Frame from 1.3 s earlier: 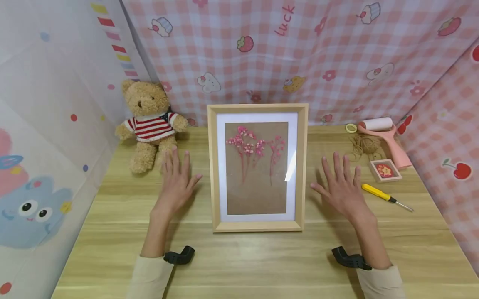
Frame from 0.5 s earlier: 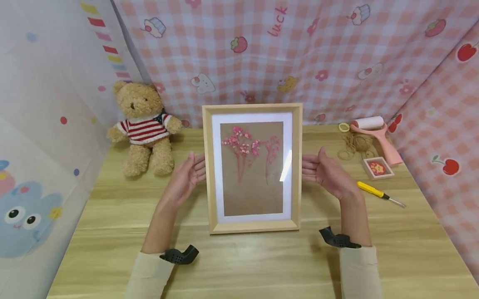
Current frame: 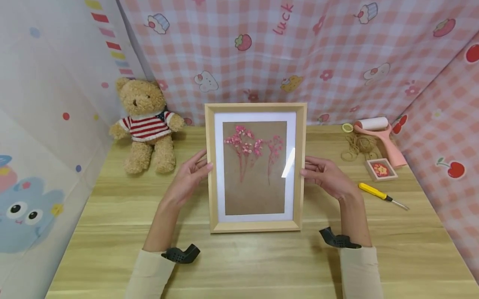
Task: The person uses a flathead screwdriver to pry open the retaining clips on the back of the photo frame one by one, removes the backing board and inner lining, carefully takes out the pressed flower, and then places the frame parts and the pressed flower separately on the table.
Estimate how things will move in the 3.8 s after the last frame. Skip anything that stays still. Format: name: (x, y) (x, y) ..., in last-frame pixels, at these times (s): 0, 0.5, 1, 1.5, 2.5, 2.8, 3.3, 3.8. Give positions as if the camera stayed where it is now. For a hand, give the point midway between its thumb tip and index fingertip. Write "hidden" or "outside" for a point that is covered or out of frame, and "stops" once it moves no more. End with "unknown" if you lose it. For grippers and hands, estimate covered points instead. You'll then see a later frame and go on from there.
wooden photo frame with pressed flowers: (256, 169) (256, 169) (258, 167) (261, 163) (259, 172) (254, 176) (253, 186) (251, 192)
left hand: (210, 156) (210, 157) (208, 156) (208, 157) (199, 150) (194, 155) (197, 164) (203, 172)
right hand: (296, 163) (294, 165) (299, 166) (304, 171) (298, 152) (299, 156) (297, 163) (290, 168)

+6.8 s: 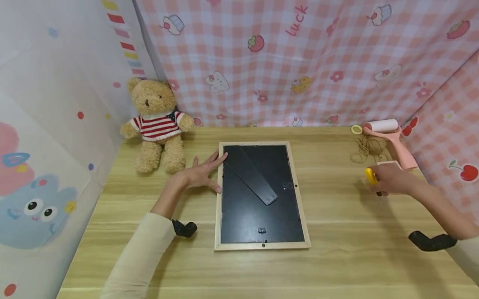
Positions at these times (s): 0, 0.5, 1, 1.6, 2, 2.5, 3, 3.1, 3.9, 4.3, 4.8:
yellow-handled flathead screwdriver: (375, 182) (337, 171) (309, 176) (276, 175) (258, 173) (247, 172) (245, 172) (244, 171) (232, 164) (226, 163) (220, 161)
right hand: (362, 182) (335, 166) (304, 176) (273, 175) (256, 174) (245, 173) (243, 172) (242, 172) (227, 168) (221, 167) (217, 166)

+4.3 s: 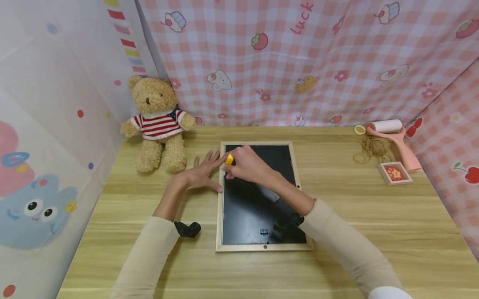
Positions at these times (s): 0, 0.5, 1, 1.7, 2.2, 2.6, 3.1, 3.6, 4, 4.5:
wooden photo frame with pressed flowers: (261, 194) (261, 194) (261, 194) (263, 196) (266, 200) (268, 186) (273, 180) (277, 180) stops
yellow-handled flathead screwdriver: (228, 164) (222, 162) (287, 138) (296, 144) (313, 153) (339, 175) (344, 192) (347, 210) (361, 202) (300, 162)
left hand: (226, 170) (225, 171) (225, 170) (227, 217) (225, 222) (210, 185) (222, 181) (226, 174) (228, 183) (227, 187)
right hand: (222, 167) (219, 167) (272, 139) (285, 145) (302, 156) (325, 179) (328, 196) (329, 210) (337, 191) (295, 149)

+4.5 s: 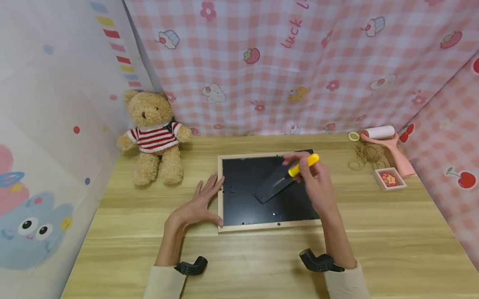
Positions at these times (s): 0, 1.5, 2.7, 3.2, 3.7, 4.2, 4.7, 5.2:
yellow-handled flathead screwdriver: (294, 171) (245, 186) (243, 184) (238, 183) (236, 182) (228, 181) (226, 179) (284, 148)
right hand: (288, 159) (240, 184) (238, 183) (234, 184) (231, 184) (225, 184) (223, 182) (276, 150)

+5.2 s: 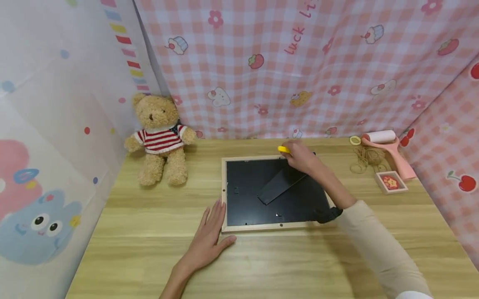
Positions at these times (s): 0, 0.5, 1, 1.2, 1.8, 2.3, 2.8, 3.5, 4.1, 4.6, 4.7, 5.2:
wooden photo frame with pressed flowers: (277, 191) (277, 190) (276, 196) (276, 198) (276, 206) stops
yellow-handled flathead screwdriver: (287, 150) (290, 155) (306, 164) (311, 169) (322, 206) (327, 204) (278, 168) (258, 166) (252, 164) (245, 162) stops
left hand: (229, 214) (224, 212) (225, 205) (232, 203) (236, 186) (239, 181) (240, 186) stops
right hand: (279, 152) (284, 156) (301, 168) (305, 175) (313, 208) (312, 203) (272, 161) (255, 166) (248, 165) (242, 166) stops

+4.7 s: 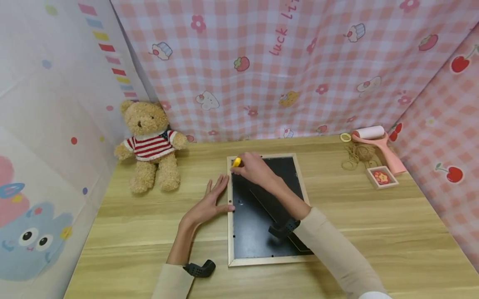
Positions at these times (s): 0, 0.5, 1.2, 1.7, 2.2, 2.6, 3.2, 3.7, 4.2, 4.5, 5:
wooden photo frame with pressed flowers: (271, 207) (271, 207) (271, 207) (271, 207) (271, 207) (271, 207) (271, 207) (271, 207) (271, 207) (271, 206) (268, 190)
yellow-handled flathead screwdriver: (236, 164) (237, 162) (248, 160) (260, 231) (254, 230) (245, 233) (251, 231) (236, 233) (266, 206) (320, 191) (309, 180)
right hand: (233, 168) (232, 166) (241, 166) (254, 228) (247, 229) (239, 232) (244, 230) (230, 234) (256, 206) (306, 191) (300, 183)

